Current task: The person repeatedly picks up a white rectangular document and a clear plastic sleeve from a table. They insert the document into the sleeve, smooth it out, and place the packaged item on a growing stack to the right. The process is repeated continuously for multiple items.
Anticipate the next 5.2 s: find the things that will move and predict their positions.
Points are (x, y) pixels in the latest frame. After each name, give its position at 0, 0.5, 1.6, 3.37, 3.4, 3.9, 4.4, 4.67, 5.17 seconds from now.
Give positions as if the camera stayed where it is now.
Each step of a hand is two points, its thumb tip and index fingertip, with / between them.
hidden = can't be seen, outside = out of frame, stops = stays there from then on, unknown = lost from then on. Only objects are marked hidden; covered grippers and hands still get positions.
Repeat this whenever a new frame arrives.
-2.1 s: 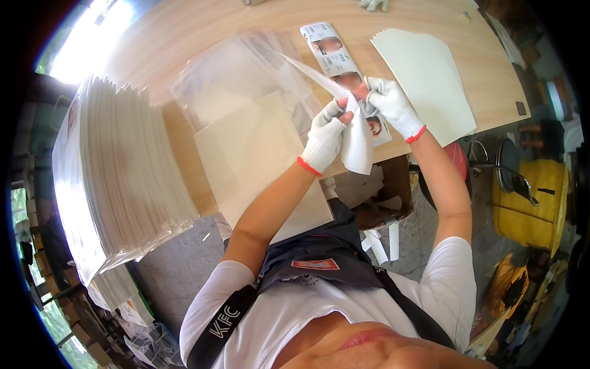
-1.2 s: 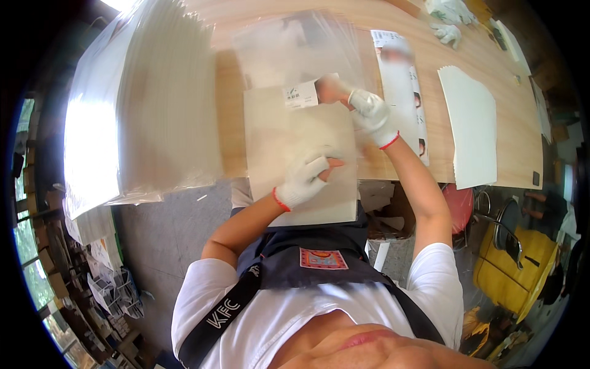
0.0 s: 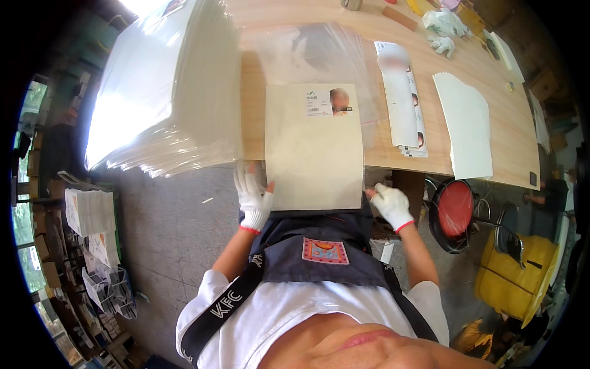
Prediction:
cream sheet in clear sleeve: (313, 148) (274, 130) (125, 89) stops
cream paper sheet: (466, 125) (466, 125) (468, 131) (374, 165) (373, 166) (358, 174) (327, 107) (319, 117) (319, 117)
clear plastic sleeve: hidden hidden (317, 89) (315, 70) (312, 71) (312, 71) (321, 92) (317, 103) (323, 109)
left hand: (271, 184)/(254, 166) (224, 152)/(222, 116) (248, 196)/(248, 185) (281, 117)/(295, 98) (281, 118)/(295, 99) (344, 135)/(345, 124) (331, 172)/(333, 168) (315, 177)/(320, 176) (284, 173)/(290, 174)
right hand: (370, 194)/(380, 196) (338, 177)/(334, 184) (459, 173)/(456, 175) (397, 208)/(391, 198) (394, 208)/(388, 199) (377, 223)/(372, 216) (335, 148)/(328, 146) (323, 167)/(318, 173) (306, 179)/(308, 176)

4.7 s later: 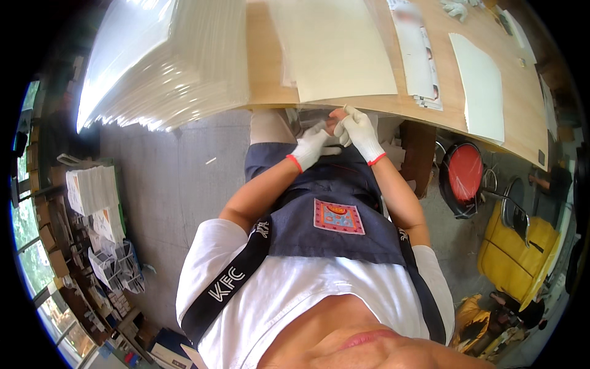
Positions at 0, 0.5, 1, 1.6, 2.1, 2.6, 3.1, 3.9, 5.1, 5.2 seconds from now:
cream paper sheet: (336, 46) (336, 46) (336, 46) (333, 86) (334, 97) stops
clear plastic sleeve: (334, 48) (340, 53) (334, 60) (326, 87) (331, 97) stops
white label backing strip: (414, 54) (414, 54) (414, 54) (414, 54) (425, 54) (411, 93) (455, 109) (440, 154) hidden hidden
portrait sticker label: (406, 13) (406, 13) (406, 13) (406, 13) (406, 13) (393, 46) (431, 113) (490, 105) (337, 52) (336, 52)
left hand: (329, 124)/(334, 124) (296, 119)/(302, 120) (288, 122)/(291, 116) (277, 132)/(272, 137) (283, 114)/(284, 110) (392, 81)/(393, 82) (423, 145)/(424, 140) (407, 161)/(417, 145) (321, 83)/(310, 55) (306, 111)/(289, 81)
right hand: (338, 113)/(333, 119) (320, 124)/(322, 121) (413, 163)/(417, 157) (377, 130)/(382, 136) (416, 100)/(422, 88) (411, 152)/(415, 152) (434, 152)/(442, 145) (491, 121)/(490, 115) (384, 90)/(387, 82) (393, 114)/(398, 109)

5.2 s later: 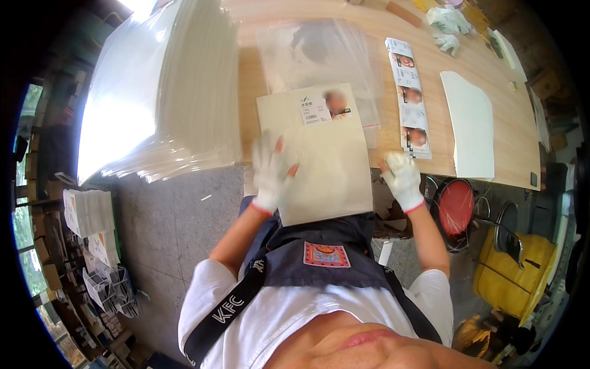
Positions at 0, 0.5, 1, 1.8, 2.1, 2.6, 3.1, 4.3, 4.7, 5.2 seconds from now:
cream paper sheet: (318, 155) (309, 139) (123, 73) (121, 89) stops
clear plastic sleeve: (318, 155) (309, 139) (123, 73) (121, 89) stops
cream paper sheet: (470, 123) (470, 123) (470, 123) (472, 133) (469, 126) (452, 131) (380, 191) (376, 174) (373, 177) (347, 176)
clear plastic sleeve: hidden hidden (319, 83) (319, 83) (319, 83) (319, 83) (320, 80) (314, 70) (315, 71) (320, 73)
portrait sticker label: (325, 107) (331, 86) (152, 1) hidden hidden hidden outside hidden hidden hidden
left hand: (296, 167)/(279, 139) (271, 186)/(256, 141) (78, 131)/(73, 118) (236, 189)/(236, 180) (265, 177)/(269, 168) (296, 121)/(302, 111) (294, 124)/(300, 113) (294, 114)/(302, 103) (320, 126)/(308, 110) (345, 157)/(346, 150)
right hand: (380, 167)/(386, 162) (357, 187)/(353, 192) (180, 70)/(190, 81) (464, 176)/(456, 177) (483, 168)/(475, 165) (478, 190)/(476, 178) (431, 230)/(422, 213) (406, 227)/(402, 211) (395, 233)/(392, 216) (362, 230)/(359, 225)

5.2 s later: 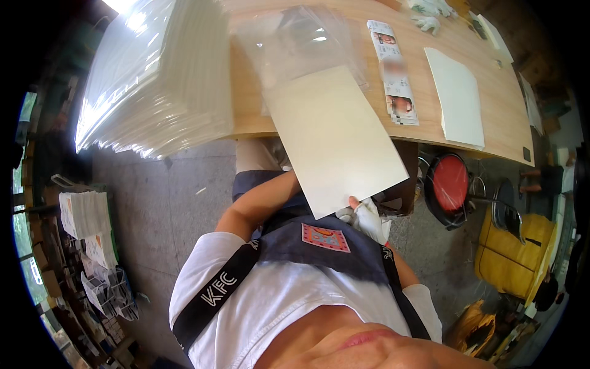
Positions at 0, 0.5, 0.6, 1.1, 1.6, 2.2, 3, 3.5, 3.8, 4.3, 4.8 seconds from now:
cream paper sheet: (334, 138) (330, 138) (341, 136) (333, 133) (328, 122) (315, 88) (315, 88) (309, 95) (305, 108) (306, 110) (306, 104)
clear plastic sleeve: (302, 54) (292, 51) (300, 50) (294, 49) (301, 62) (315, 88) (314, 92) (309, 95) (304, 108) (306, 110) (306, 104)
left hand: (332, 129)/(333, 123) (288, 111)/(293, 107) (271, 111)/(281, 103) (296, 104)/(300, 98) (321, 154)/(324, 150) (283, 155)/(288, 153) (264, 155)/(267, 149) (272, 153)/(268, 154) (261, 156)/(258, 154) (280, 131)/(280, 125) (368, 116)/(369, 117)
right hand: (355, 197)/(352, 194) (364, 197)/(360, 190) (365, 196)/(363, 187) (364, 192)/(358, 187) (338, 174)/(334, 170) (311, 152)/(309, 153) (409, 198)/(412, 199) (359, 142)/(362, 141) (358, 143)/(357, 144) (392, 116)/(397, 103) (386, 119)/(388, 117)

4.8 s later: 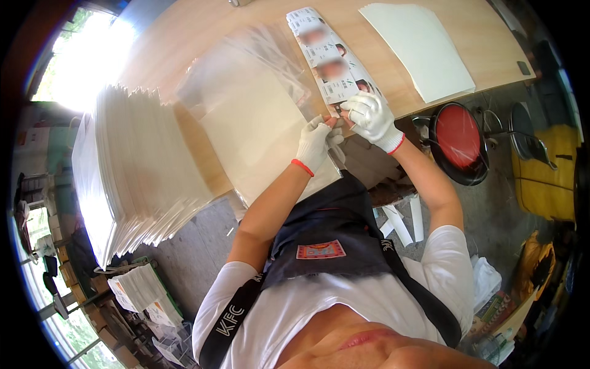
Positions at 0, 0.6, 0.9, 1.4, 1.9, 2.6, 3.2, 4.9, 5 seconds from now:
cream paper sheet: (265, 143) (265, 143) (265, 143) (265, 143) (265, 143) (265, 143) (265, 143) (86, 205) (87, 224)
clear plastic sleeve: (265, 143) (265, 143) (265, 143) (265, 143) (265, 143) (265, 143) (265, 143) (86, 205) (87, 224)
strip of portrait labels: (328, 65) (330, 58) (327, 58) (329, 56) (340, 60) (341, 55) stops
portrait sticker label: (341, 97) (343, 89) (339, 89) (343, 86) (358, 1) (260, 97) (263, 98) (79, 121) (83, 133)
left hand: (330, 120)/(333, 119) (339, 112)/(344, 116) (339, 110)/(343, 113) (337, 114)/(340, 116) (342, 122)/(345, 120) (263, 127)/(262, 113) (260, 114)/(241, 100) (97, 258)/(90, 246) (100, 255)/(92, 243)
right hand: (347, 117)/(348, 113) (347, 106)/(349, 105) (345, 104)/(348, 104) (350, 94)/(350, 98) outside (284, 91)/(281, 88) (291, 99)/(288, 94) (120, 185)/(133, 183) (120, 183)/(134, 183)

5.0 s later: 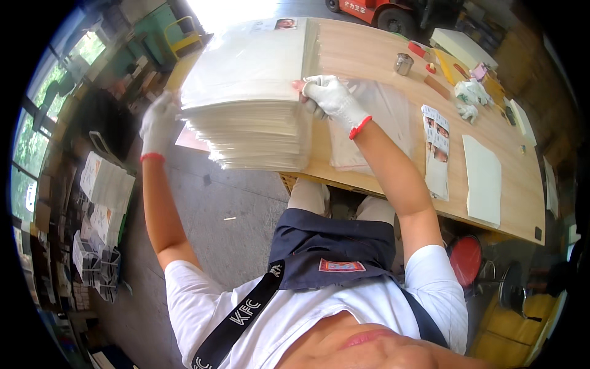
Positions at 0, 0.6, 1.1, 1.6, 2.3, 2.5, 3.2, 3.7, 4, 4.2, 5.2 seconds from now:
cream paper sheet: (247, 63) (274, 61) stops
clear plastic sleeve: (247, 63) (274, 61) stops
cream paper sheet: (482, 178) (482, 178) (485, 186) (492, 175) (413, 212) (413, 200) (416, 189) (402, 188) (386, 150) stops
clear plastic sleeve: (369, 127) (369, 127) (369, 127) (369, 127) (369, 127) (372, 122) (369, 121) (371, 130) (373, 144) (376, 147) (375, 158)
portrait sticker label: (276, 25) (292, 25) (292, 25) (292, 25) (292, 25) (292, 25) hidden hidden hidden hidden hidden
left hand: (170, 102)/(173, 88) (246, 207)/(249, 199) (300, 199)/(304, 196) (353, 167)/(356, 159) (342, 153)/(347, 147) (340, 148)/(345, 145) (356, 158)/(351, 144) (386, 199)/(386, 192) (369, 213)/(372, 212) (364, 213)/(368, 212) (321, 199)/(322, 192)
right hand: (301, 83)/(305, 96) (468, 212)/(466, 213) (480, 217)/(471, 221) (495, 202)/(494, 201) (448, 247)/(441, 234) (437, 246)/(432, 234) (429, 243)/(426, 229) (397, 243)/(394, 237) (384, 197)/(379, 194) (377, 200)/(370, 198) (427, 281)/(429, 278)

